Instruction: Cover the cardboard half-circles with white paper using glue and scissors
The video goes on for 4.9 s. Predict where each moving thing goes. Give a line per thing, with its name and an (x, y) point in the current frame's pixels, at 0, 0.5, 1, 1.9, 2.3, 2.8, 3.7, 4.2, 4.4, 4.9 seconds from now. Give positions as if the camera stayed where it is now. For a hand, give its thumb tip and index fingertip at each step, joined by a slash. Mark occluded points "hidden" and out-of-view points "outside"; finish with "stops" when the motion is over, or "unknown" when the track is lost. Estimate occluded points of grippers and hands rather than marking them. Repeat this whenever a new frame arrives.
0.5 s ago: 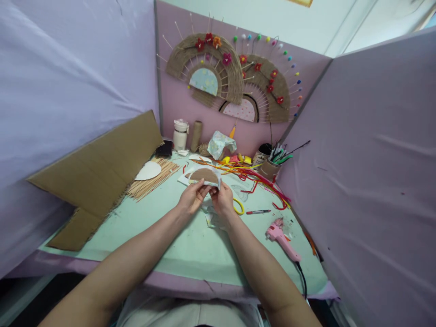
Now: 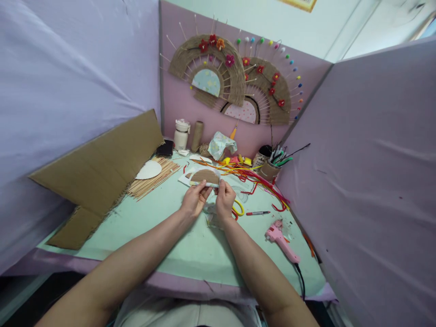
cardboard half-circle with white paper: (205, 177) (203, 177) (208, 179) (215, 185) (213, 182) (215, 184) (215, 186) (213, 184) (211, 183) (210, 182)
left hand: (206, 180)/(205, 179) (204, 180)/(203, 178) (210, 182)/(210, 181) (218, 188)/(219, 185) (216, 186)/(217, 183) (218, 188)/(219, 186) (219, 189)/(221, 188) (218, 187)/(218, 186) (217, 187)/(216, 184) (215, 185)/(215, 183)
right hand: (223, 180)/(219, 191) (224, 180)/(216, 177) (224, 178)/(220, 188) (222, 184)/(221, 186) (226, 180)/(223, 189) (235, 176)/(223, 185) (230, 179)/(225, 190) (228, 180)/(221, 190) (222, 183)/(222, 192) (220, 184)/(221, 192)

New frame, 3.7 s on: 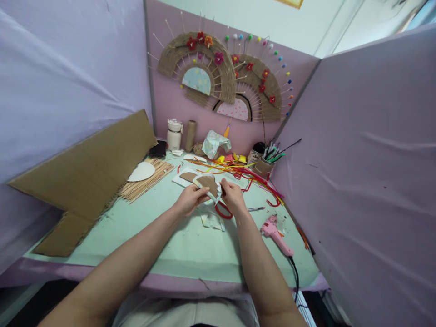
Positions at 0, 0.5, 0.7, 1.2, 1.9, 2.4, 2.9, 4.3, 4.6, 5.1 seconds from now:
cardboard half-circle with white paper: (208, 185) (207, 183) (205, 182) (203, 181) (196, 178) (196, 179) (200, 179) (202, 181) (198, 182) (206, 184)
left hand: (213, 188)/(214, 187) (211, 186)/(212, 184) (210, 186)/(209, 183) (208, 184)/(208, 182) (201, 180)/(199, 179) (202, 180)/(200, 180) (205, 182)/(204, 182) (205, 180)/(204, 178) (199, 179)/(200, 176) (208, 184)/(208, 178)
right hand: (223, 178)/(218, 188) (221, 178)/(215, 189) (215, 182)/(216, 190) (213, 183)/(215, 191) (220, 179)/(211, 188) (210, 185)/(210, 195) (215, 181)/(215, 194) (220, 181)/(213, 185) (253, 209)/(251, 214) (274, 232)/(275, 231)

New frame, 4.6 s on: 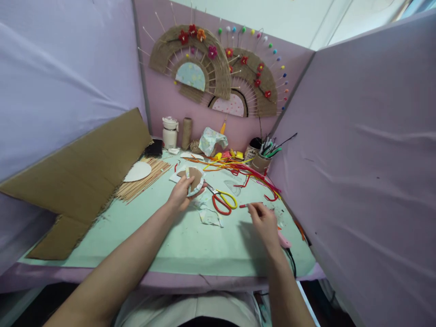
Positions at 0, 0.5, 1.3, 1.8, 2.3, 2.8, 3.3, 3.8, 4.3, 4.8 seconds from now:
cardboard half-circle with white paper: (194, 180) (203, 181) (212, 185) (214, 186) (215, 186) (215, 186) (214, 186) (215, 187) (216, 188) (217, 192)
pink hot glue gun: (283, 240) (271, 222) (238, 208) (236, 208) (236, 209) (236, 209) (238, 209) (239, 209) (241, 210) (243, 210)
left hand: (195, 177)/(196, 174) (205, 181)/(205, 175) (212, 191)/(214, 187) (213, 192)/(216, 190) (213, 192)/(215, 189) (212, 192)/(216, 191) (212, 191)/(213, 192) (213, 192)/(214, 193) stops
right hand: (250, 205)/(248, 209) (271, 225)/(273, 225) (239, 217)/(230, 221) (237, 218)/(228, 222) (237, 218)/(229, 223) (236, 219)/(230, 223) (237, 219)/(230, 221) (239, 218)/(233, 222) stops

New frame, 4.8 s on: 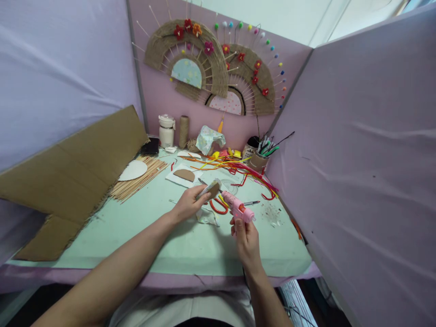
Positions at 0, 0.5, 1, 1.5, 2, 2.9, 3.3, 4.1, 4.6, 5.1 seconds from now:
cardboard half-circle with white paper: (213, 191) (214, 191) (215, 193) (215, 194) (216, 196) (205, 184) (204, 182) (204, 183) (204, 184) (207, 190)
pink hot glue gun: (239, 209) (240, 209) (242, 209) (242, 210) (244, 210) (260, 218) (266, 221) stops
left hand: (210, 194)/(213, 192) (211, 195)/(213, 195) (212, 198)/(215, 195) (213, 198)/(216, 196) (213, 199)/(215, 201) (205, 185)/(207, 182) (203, 183)/(204, 178) (205, 184)/(207, 182) (207, 187)/(207, 186) (209, 191)/(211, 190)
right hand: (237, 218)/(231, 222) (239, 218)/(233, 223) (240, 219)/(233, 224) (240, 219)/(233, 225) (241, 220)/(233, 222) (251, 202)/(248, 195) (213, 173)/(208, 178) (220, 172)/(210, 181) (210, 182)/(210, 186) (214, 178)/(214, 189)

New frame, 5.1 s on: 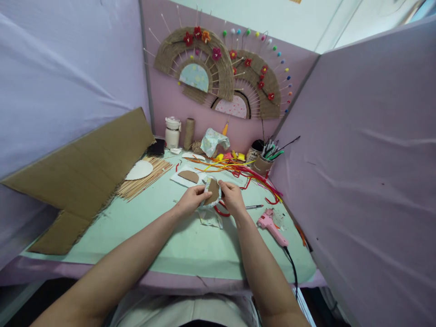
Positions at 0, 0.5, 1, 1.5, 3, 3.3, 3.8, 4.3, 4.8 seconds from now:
cardboard half-circle with white paper: (212, 192) (214, 197) (212, 199) (216, 203) (212, 200) (211, 192) (206, 196) (205, 203) (200, 194)
left hand: (214, 193)/(216, 191) (216, 198)/(216, 199) (214, 199)/(213, 201) (216, 205)/(216, 208) (213, 200)/(212, 203) (211, 193)/(212, 193) (206, 181)/(208, 187) (209, 187)/(207, 193) (199, 175)/(199, 182)
right hand: (219, 180)/(219, 191) (222, 178)/(217, 190) (216, 185)/(216, 192) (218, 187)/(218, 196) (216, 187)/(215, 191) (227, 178)/(214, 183) (212, 188)/(212, 194) (209, 190)/(212, 198) (207, 190)/(209, 201)

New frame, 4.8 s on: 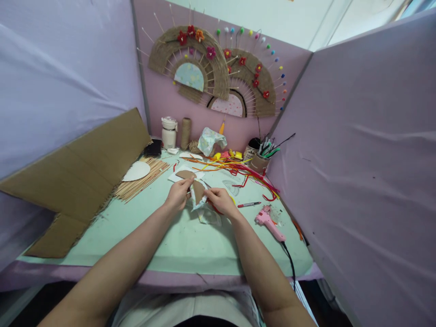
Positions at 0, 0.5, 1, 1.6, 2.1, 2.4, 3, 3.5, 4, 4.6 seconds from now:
cardboard half-circle with white paper: (198, 193) (201, 185) (200, 186) (189, 184) (185, 181) (178, 179) (177, 179) (180, 179) stops
scissors with red and yellow handles: (213, 203) (213, 203) (213, 203) (213, 203) (215, 195) (213, 191) (202, 190) (204, 189) (204, 189) (212, 185)
left hand: (196, 175)/(197, 181) (206, 185)/(205, 187) (206, 187)/(205, 188) (192, 180)/(186, 186) (185, 179)/(186, 180) (178, 178)/(179, 178) (179, 177)/(179, 177) (182, 177)/(181, 179) (183, 178)/(183, 179) (181, 175)/(183, 178)
right hand: (205, 189)/(207, 200) (206, 188)/(209, 198) (203, 192)/(206, 199) (237, 200)/(237, 204) (218, 200)/(222, 201) (218, 197)/(222, 196) (204, 199)/(207, 189) (205, 198)/(209, 189) (205, 198)/(209, 190) (211, 192)/(217, 190)

